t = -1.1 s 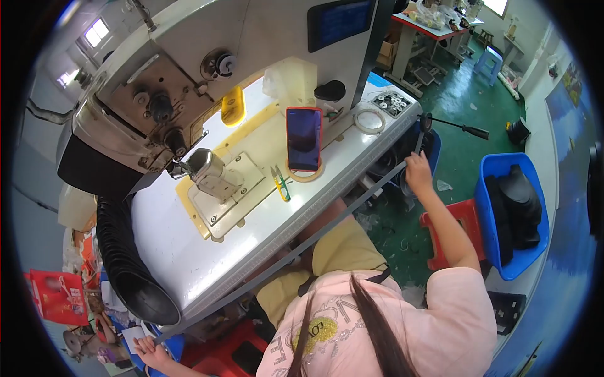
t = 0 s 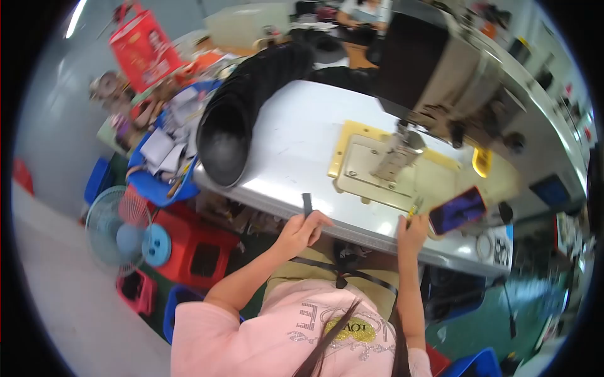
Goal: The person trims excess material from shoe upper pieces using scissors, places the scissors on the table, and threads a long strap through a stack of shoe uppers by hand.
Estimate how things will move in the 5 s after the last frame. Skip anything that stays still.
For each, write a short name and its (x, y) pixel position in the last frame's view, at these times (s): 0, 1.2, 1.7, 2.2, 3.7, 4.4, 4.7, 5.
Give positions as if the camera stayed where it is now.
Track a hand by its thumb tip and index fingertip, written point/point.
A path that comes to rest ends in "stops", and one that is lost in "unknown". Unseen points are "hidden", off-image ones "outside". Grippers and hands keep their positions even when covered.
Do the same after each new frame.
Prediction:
long gray strap: (340, 270) (337, 258) (342, 203) (378, 211) (297, 125) (284, 121) (287, 133) (282, 133)
yellow thread scissors: (413, 210) (366, 241) hidden hidden hidden hidden (273, 74) (269, 75)
stack of black shoe uppers: (236, 113) (236, 113) (236, 113) (236, 113) (242, 108) (222, 129) stops
left hand: (315, 212)/(329, 226) (339, 200)/(346, 193) (342, 201)/(350, 197) (222, 133)/(199, 111) (224, 107)/(220, 95) (196, 142)/(195, 133) stops
right hand: (404, 217)/(410, 222) (362, 229)/(363, 221) (340, 218)/(341, 214) (398, 188)/(396, 184) (275, 69)/(276, 70) (263, 58)/(265, 61) (262, 72)/(260, 74) (258, 71)/(255, 75)

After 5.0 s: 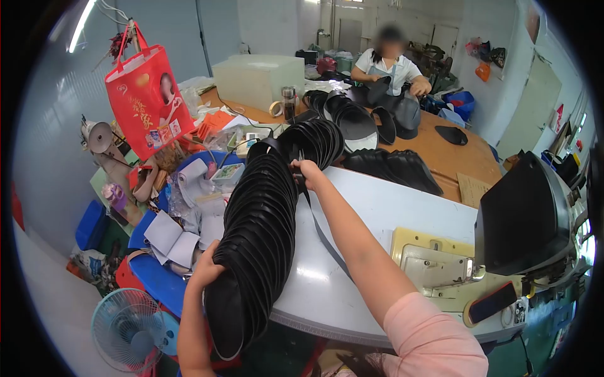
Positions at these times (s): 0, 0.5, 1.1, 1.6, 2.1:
long gray strap: (326, 241) (340, 277) (404, 354) (362, 339) (362, 307)
yellow thread scissors: (300, 159) (321, 162) (351, 308) (334, 302) (372, 226)
stack of black shoe uppers: (255, 236) (266, 228) (334, 208) (334, 241) (334, 224)
left hand: (229, 265)/(226, 245) (238, 266)/(228, 252) (324, 199)/(326, 194) (296, 287)/(271, 251) (308, 263)/(290, 226)
right hand: (293, 160)/(290, 165) (312, 168)/(309, 178) (358, 297)/(368, 290) (345, 304)/(345, 301) (363, 227)/(360, 233)

